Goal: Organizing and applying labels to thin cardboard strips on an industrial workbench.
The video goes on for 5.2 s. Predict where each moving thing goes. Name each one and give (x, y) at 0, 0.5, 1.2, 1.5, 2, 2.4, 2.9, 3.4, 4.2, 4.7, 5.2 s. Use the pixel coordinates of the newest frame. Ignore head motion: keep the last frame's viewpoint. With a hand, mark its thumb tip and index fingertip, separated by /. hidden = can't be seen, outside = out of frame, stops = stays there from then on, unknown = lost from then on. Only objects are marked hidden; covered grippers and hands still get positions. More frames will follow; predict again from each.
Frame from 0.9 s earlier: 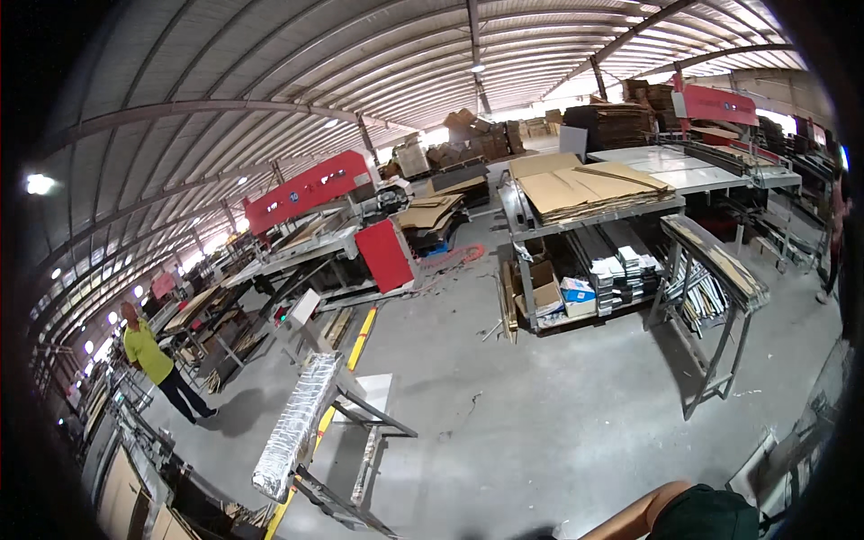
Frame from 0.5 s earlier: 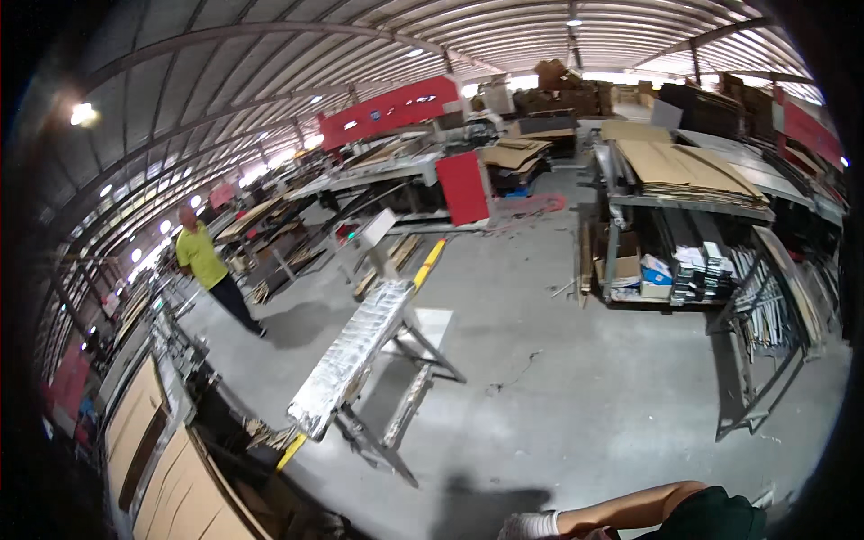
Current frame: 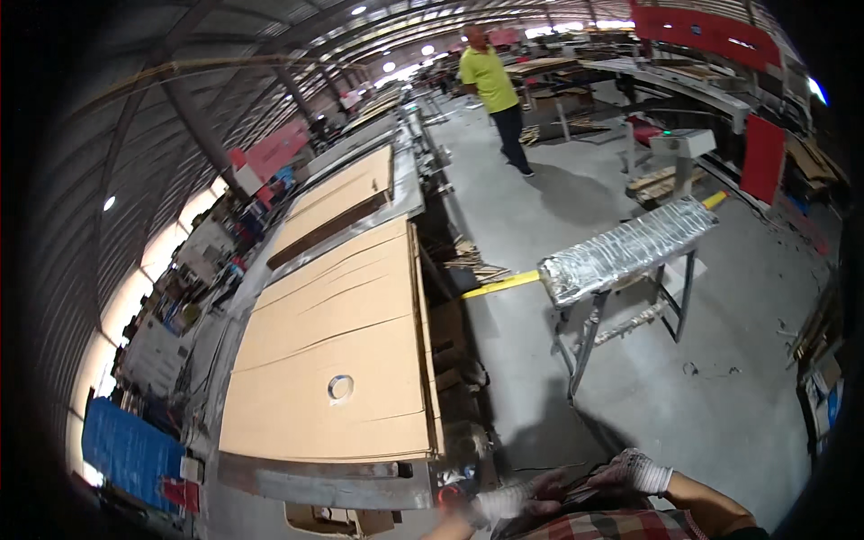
stack of white paper labels: hidden (541, 403) (474, 407) (459, 407) (447, 388) (449, 374) (442, 341) (455, 329) (443, 325) (426, 304) (434, 272)
white paper label: hidden hidden hidden hidden (407, 402) (375, 396) stops
white paper label: hidden hidden hidden hidden hidden (421, 376) (374, 366) stops
white paper label: hidden hidden hidden hidden hidden hidden hidden (418, 331) (377, 334) stops
left hand: (552, 501)/(561, 470) (539, 406)/(520, 400) (436, 409)/(428, 413) (367, 435)/(353, 443) (390, 407)/(393, 408) (408, 374)/(408, 386) (413, 348)/(409, 357) (398, 327)/(396, 331) (377, 334)/(349, 327) (377, 305)/(367, 315) (391, 275)/(373, 284)
right hand: (605, 490)/(592, 479) (556, 389)/(540, 386) (470, 401)/(473, 406) (456, 395)/(462, 401) (436, 378)/(441, 386) (434, 367)/(443, 372) (430, 336)/(442, 341) (442, 321)/(454, 325) (438, 318)/(447, 324) (424, 299)/(436, 300) (428, 267)/(429, 274)

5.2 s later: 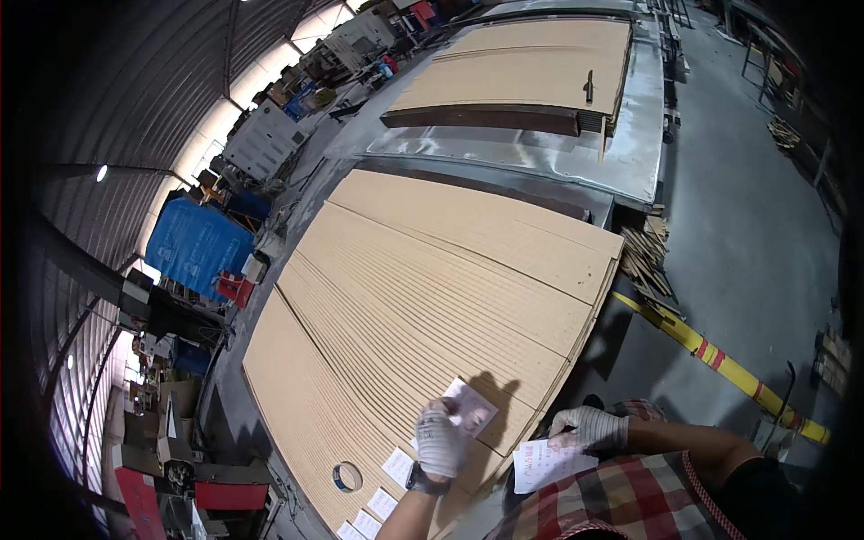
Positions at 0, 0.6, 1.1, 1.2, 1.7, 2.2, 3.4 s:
stack of white paper labels: (551, 463) (569, 432) (580, 373) (586, 370) (628, 331) (628, 323) hidden
white paper label: hidden hidden hidden hidden (592, 301) (547, 271) (547, 271)
left hand: (488, 419)/(454, 405) (500, 367)/(468, 354) (562, 348)/(549, 332) (553, 331)/(545, 322) (600, 308)/(572, 317) (618, 323)/(579, 334) (540, 533)/(542, 523)
right hand: (551, 451)/(549, 442) (572, 408)/(571, 407) (588, 365)/(583, 367) (592, 352)/(587, 356) (616, 299)/(613, 311) (630, 308)/(609, 311) (388, 510)/(370, 499)

